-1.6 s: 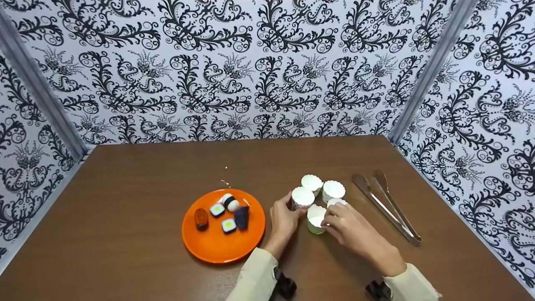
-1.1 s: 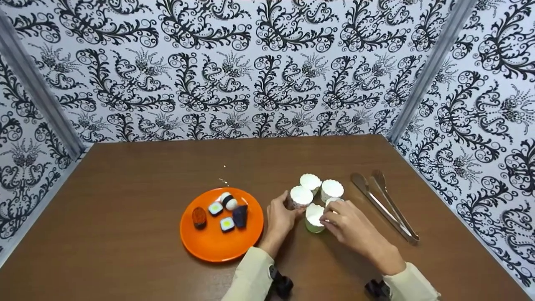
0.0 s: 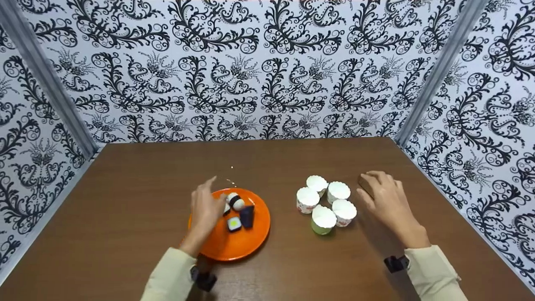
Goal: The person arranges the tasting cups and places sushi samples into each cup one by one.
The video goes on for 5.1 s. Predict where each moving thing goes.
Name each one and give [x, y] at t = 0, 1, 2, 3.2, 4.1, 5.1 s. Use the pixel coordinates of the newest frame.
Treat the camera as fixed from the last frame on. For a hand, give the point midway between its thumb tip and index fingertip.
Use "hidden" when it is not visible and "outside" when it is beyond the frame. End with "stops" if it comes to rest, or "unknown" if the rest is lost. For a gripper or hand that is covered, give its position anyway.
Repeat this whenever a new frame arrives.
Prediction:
metal serving tongs: [391, 204] [391, 204] [381, 195] [385, 199] [386, 198] [388, 196]
left hand: [221, 187] [193, 212] [195, 223] stops
right hand: [362, 185] [381, 190] [386, 197] [388, 210] [392, 208] [391, 201]

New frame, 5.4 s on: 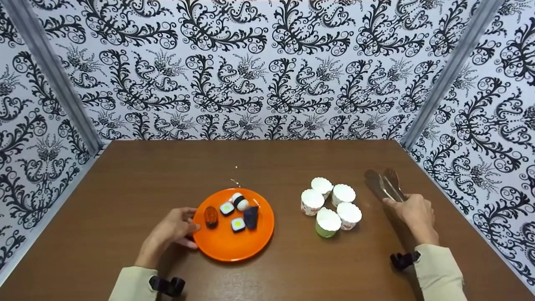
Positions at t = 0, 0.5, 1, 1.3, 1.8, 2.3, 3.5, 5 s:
metal serving tongs: [397, 199] [394, 195] [387, 190] [382, 189] [371, 188] [360, 190] [329, 197] [300, 210]
right hand: [394, 202] [388, 196] [382, 191] [378, 189] [367, 191] [356, 191] [326, 204] [296, 219]

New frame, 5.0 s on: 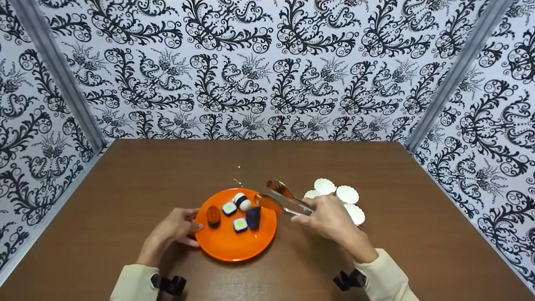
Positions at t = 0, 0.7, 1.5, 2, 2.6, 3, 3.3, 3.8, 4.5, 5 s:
metal serving tongs: [303, 211] [296, 220] [292, 224] [290, 225] [290, 225] [291, 224] [292, 223] [293, 220] [305, 213] [319, 202]
dark seaweed cone sushi: [253, 217] [253, 217] [253, 217] [253, 217] [255, 218] [257, 215] [258, 212] [258, 208] [268, 199] [283, 186]
right hand: [298, 220] [293, 229] [288, 236] [286, 236] [285, 236] [286, 235] [288, 232] [289, 229] [299, 222] [314, 211]

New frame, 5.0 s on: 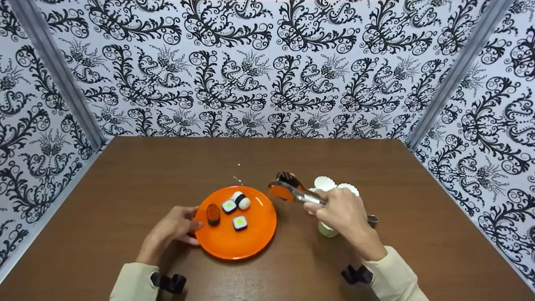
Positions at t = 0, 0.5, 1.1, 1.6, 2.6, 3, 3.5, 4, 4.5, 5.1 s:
metal serving tongs: [319, 200] [337, 194] [353, 190] [359, 190] [361, 193] [360, 194] [360, 193] [356, 190] [346, 191] [330, 193]
dark seaweed cone sushi: [283, 184] [299, 177] [319, 171] [326, 171] [326, 177] [325, 178] [324, 183] stops
right hand: [314, 209] [328, 196] [344, 191] [351, 190] [352, 192] [351, 193] [352, 192] [348, 193] [338, 195] [324, 194]

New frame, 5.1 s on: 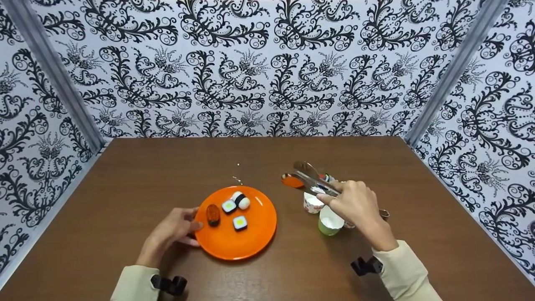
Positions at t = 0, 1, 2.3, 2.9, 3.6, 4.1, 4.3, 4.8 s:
metal serving tongs: [330, 191] [298, 199] [282, 205] stops
right hand: [324, 193] [292, 206] [278, 214] stops

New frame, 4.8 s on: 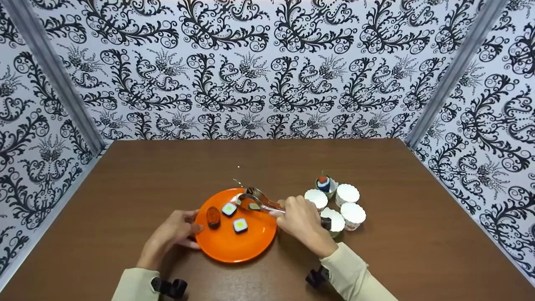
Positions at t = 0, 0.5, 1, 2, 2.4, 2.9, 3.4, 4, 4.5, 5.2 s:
metal serving tongs: [282, 209] [284, 207] [290, 204] [309, 199] [323, 197] [338, 196] [354, 194] [372, 198] [381, 203] [389, 207]
white nigiri with seaweed band: [242, 197] [245, 196] [250, 192] [270, 183] [281, 178] [297, 175] [311, 174] [330, 176] [340, 180] [348, 187]
right hand: [278, 216] [281, 216] [286, 214] [306, 207] [317, 204] [330, 198] [343, 196] [364, 199] [374, 202] [384, 214]

